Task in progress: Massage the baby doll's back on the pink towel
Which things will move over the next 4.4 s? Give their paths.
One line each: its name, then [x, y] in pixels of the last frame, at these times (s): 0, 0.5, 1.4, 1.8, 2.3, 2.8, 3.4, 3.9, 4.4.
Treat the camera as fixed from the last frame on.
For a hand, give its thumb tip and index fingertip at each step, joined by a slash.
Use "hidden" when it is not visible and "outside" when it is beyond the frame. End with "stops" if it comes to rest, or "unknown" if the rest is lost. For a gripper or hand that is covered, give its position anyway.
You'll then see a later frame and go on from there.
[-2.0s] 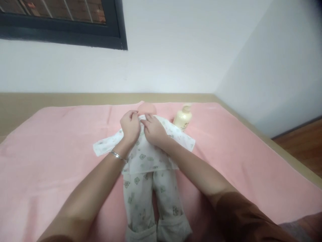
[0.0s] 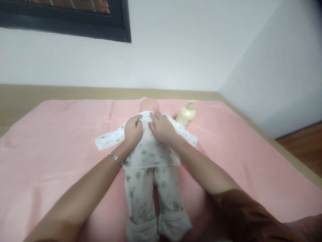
left hand: [139, 121]/[144, 116] [139, 122]/[143, 116] [151, 125]/[148, 116] [141, 117]/[143, 114] [143, 120]/[145, 117] [144, 123]/[144, 118] [143, 120]/[145, 117] [147, 127]/[150, 122] [145, 122]/[146, 116]
right hand: [150, 123]/[150, 114] [147, 123]/[145, 114] [153, 118]/[148, 112] [143, 129]/[141, 118] [147, 127]/[147, 116] [149, 126]/[147, 115] [147, 127]/[147, 116] [152, 122]/[153, 115] [152, 122]/[155, 114]

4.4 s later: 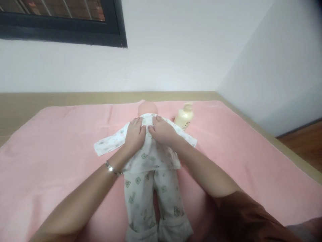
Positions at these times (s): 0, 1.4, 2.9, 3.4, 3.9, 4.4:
left hand: [143, 126]/[144, 120] [147, 131]/[148, 124] [146, 132]/[149, 128] [142, 124]/[145, 120] stops
right hand: [150, 126]/[153, 118] [152, 120]/[152, 116] [150, 122]/[152, 119] [147, 133]/[148, 123] [150, 122]/[149, 116] [153, 121]/[148, 114]

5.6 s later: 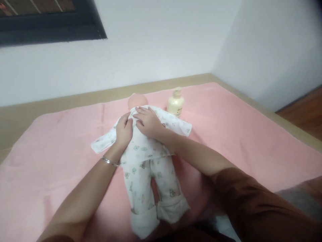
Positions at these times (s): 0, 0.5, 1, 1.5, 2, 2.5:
left hand: [130, 119]/[133, 113] [153, 98]/[157, 96] [151, 79]/[168, 74] [123, 87]/[135, 85] [81, 88]/[96, 78] [113, 87]/[129, 77]
right hand: [138, 121]/[132, 118] [160, 80]/[151, 74] [161, 78]/[161, 79] [164, 86]/[164, 90] [164, 91]/[166, 87] [160, 80]/[158, 69]

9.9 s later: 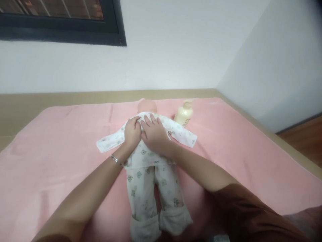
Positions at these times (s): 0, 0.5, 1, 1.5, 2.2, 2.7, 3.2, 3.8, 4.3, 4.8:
left hand: [138, 123]/[141, 118] [147, 126]/[144, 119] [144, 122]/[144, 119] [141, 120]/[144, 121] [143, 123]/[145, 121] [149, 128]/[147, 119] [144, 122]/[143, 115] [146, 125]/[145, 120] [142, 122]/[144, 121] [142, 124]/[145, 122]
right hand: [143, 131]/[141, 120] [150, 119]/[153, 113] [148, 126]/[151, 119] [149, 126]/[153, 123] [149, 125]/[152, 122] [151, 121]/[155, 119] [149, 128]/[149, 119] [151, 121]/[153, 116] [149, 128]/[150, 119] [148, 129]/[151, 119]

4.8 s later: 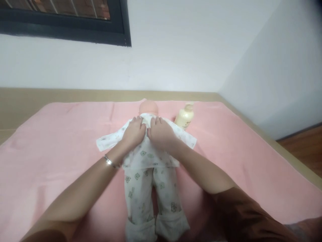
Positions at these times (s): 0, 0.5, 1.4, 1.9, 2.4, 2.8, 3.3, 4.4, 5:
right hand: [148, 130]/[151, 120] [150, 121]/[156, 117] [150, 121]/[151, 108] [148, 126]/[142, 115] [147, 126]/[140, 116] [146, 127]/[143, 110] [149, 124]/[142, 105] [180, 92]/[183, 84] [180, 96]/[178, 103]

